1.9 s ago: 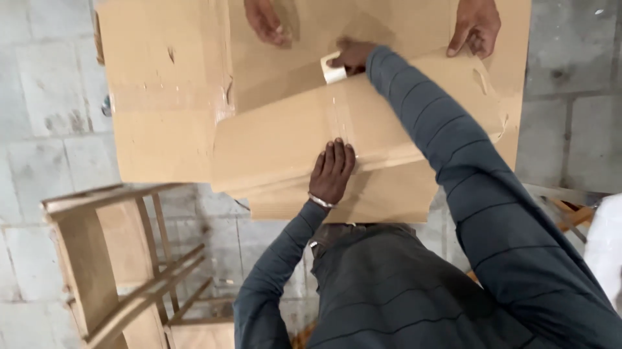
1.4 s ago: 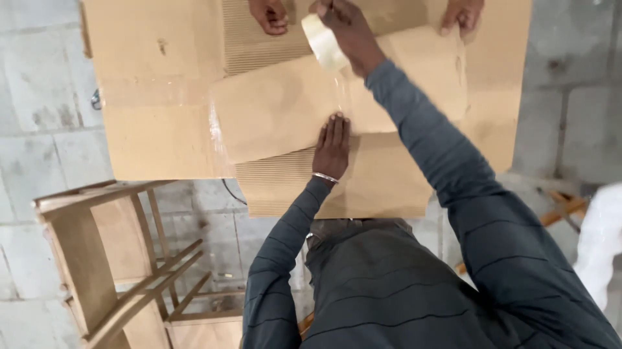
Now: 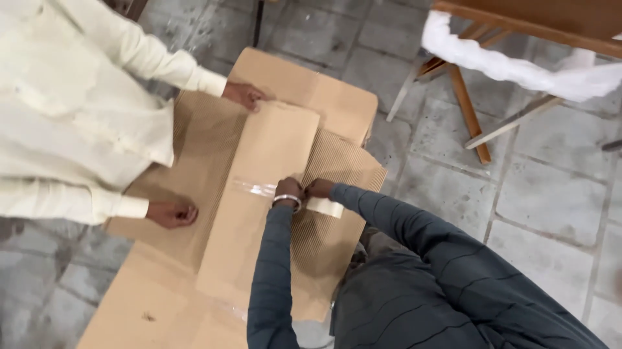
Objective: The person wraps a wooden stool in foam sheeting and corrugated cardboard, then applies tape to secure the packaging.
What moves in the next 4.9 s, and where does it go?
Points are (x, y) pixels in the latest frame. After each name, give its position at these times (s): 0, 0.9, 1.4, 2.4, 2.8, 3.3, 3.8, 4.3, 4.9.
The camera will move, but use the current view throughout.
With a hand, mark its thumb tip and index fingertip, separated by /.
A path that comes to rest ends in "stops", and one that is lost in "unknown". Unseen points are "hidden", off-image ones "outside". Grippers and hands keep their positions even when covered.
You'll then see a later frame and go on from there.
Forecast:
corrugated cardboard-wrapped package: (259, 202) (235, 217) (232, 223) (220, 257) (223, 262) (215, 264) (242, 280) (217, 282) (215, 245)
roll of clear packing tape: (325, 207) (317, 110) hidden hidden (302, 171) stops
left hand: (305, 192)/(299, 190) (272, 228)/(269, 223) (197, 329)/(202, 324) (212, 294)/(189, 347) (212, 288)/(193, 340) (211, 297)/(204, 323) (240, 306)/(248, 314) (238, 306)/(245, 302) (222, 258)/(214, 260)
right hand: (307, 198)/(305, 196) (310, 131)/(299, 113) (259, 135)/(260, 129) (208, 296)/(186, 306) (205, 313)/(178, 332) (203, 316)/(188, 316) (222, 315)/(213, 307) (214, 277)/(208, 274) (201, 237)/(197, 229)

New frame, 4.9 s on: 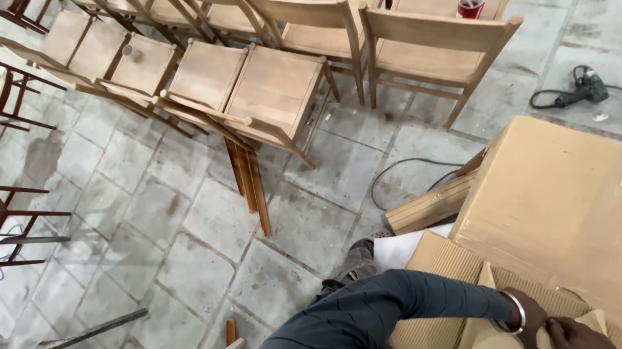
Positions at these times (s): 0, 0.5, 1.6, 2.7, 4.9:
corrugated cardboard-wrapped package: (535, 328) (539, 328) outside outside outside
left hand: outside/(536, 330) outside/(541, 331) (575, 315)/(562, 261) (562, 329)/(571, 274) (545, 303)/(539, 289)
right hand: (551, 318)/(558, 320) (551, 318)/(552, 316) (575, 265)/(575, 265) (572, 278)/(574, 277) outside

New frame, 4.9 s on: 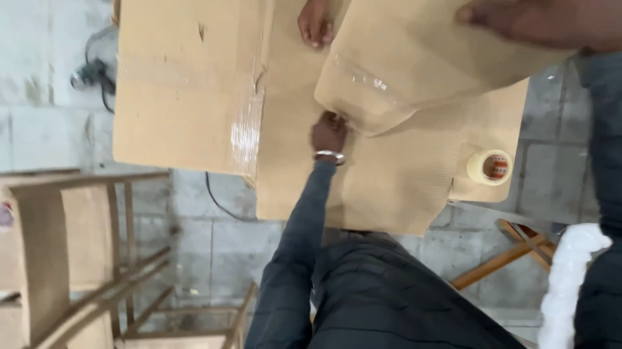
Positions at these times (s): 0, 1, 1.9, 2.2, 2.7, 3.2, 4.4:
corrugated cardboard-wrapped package: (418, 58) (419, 19) (423, 12) (423, 6) (432, 5) (436, 4) outside
left hand: (345, 117)/(336, 116) outside outside (414, 12)/outside (407, 67)/outside (402, 51)/outside (422, 18)/outside
right hand: (472, 18)/(489, 3) (487, 44)/outside (395, 60)/outside (410, 48)/outside (407, 62)/outside (430, 53)/outside (419, 29)/outside

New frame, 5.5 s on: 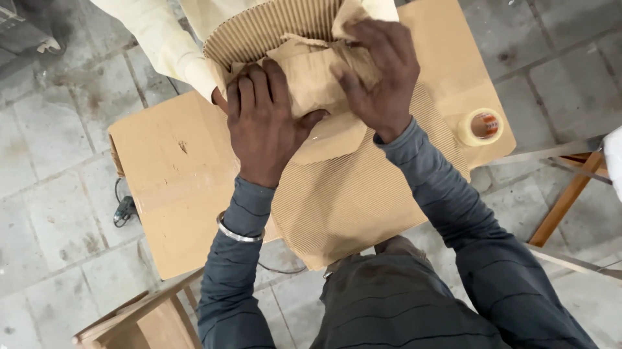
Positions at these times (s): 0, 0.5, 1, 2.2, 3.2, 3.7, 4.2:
corrugated cardboard-wrapped package: (313, 82) (293, 88) (303, 89) (311, 87) (320, 111) (321, 103) (370, 94)
left hand: (329, 111)/(266, 62) (308, 103)/(219, 84) (284, 77)/(269, 60) (272, 46)/(273, 15) (329, 113)/(307, 64) (324, 110)/(321, 63) (328, 102)/(332, 65)
right hand: (334, 65)/(352, 27) (321, 94)/(344, 52) (312, 87)/(335, 41) (332, 40)/(336, 23) (348, 117)/(325, 74) (344, 101)/(329, 78) unknown

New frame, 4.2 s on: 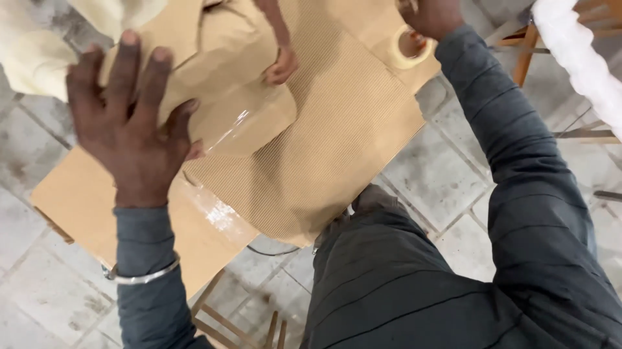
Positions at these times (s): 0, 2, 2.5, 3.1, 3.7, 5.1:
corrugated cardboard-wrapped package: (209, 82) (184, 148) (209, 121) (205, 138) (209, 127) (214, 84)
roll of clear packing tape: (409, 46) outside (67, 65) (95, 75) (103, 66) (203, 77)
left hand: (192, 101)/(162, 60) outside (157, 6)/(170, 13) outside (131, 59)/(159, 57) (269, 154)/(219, 140)

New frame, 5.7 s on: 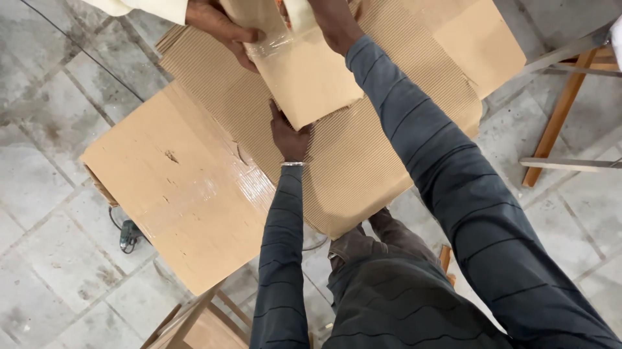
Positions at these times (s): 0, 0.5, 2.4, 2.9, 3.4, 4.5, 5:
corrugated cardboard-wrapped package: (296, 48) (298, 49) (344, 109) (445, 183) (477, 205) (488, 152) (522, 134)
roll of clear packing tape: (296, 15) outside hidden hidden (305, 13) hidden hidden
left hand: (312, 115)/(270, 101) (331, 126)/(275, 119) (264, 65)/(227, 66) (306, 88)/(236, 81) (305, 84)/(242, 87) (319, 57)/(260, 22) (334, 36)/(291, 3)
right hand: outside/(301, 6) outside unknown

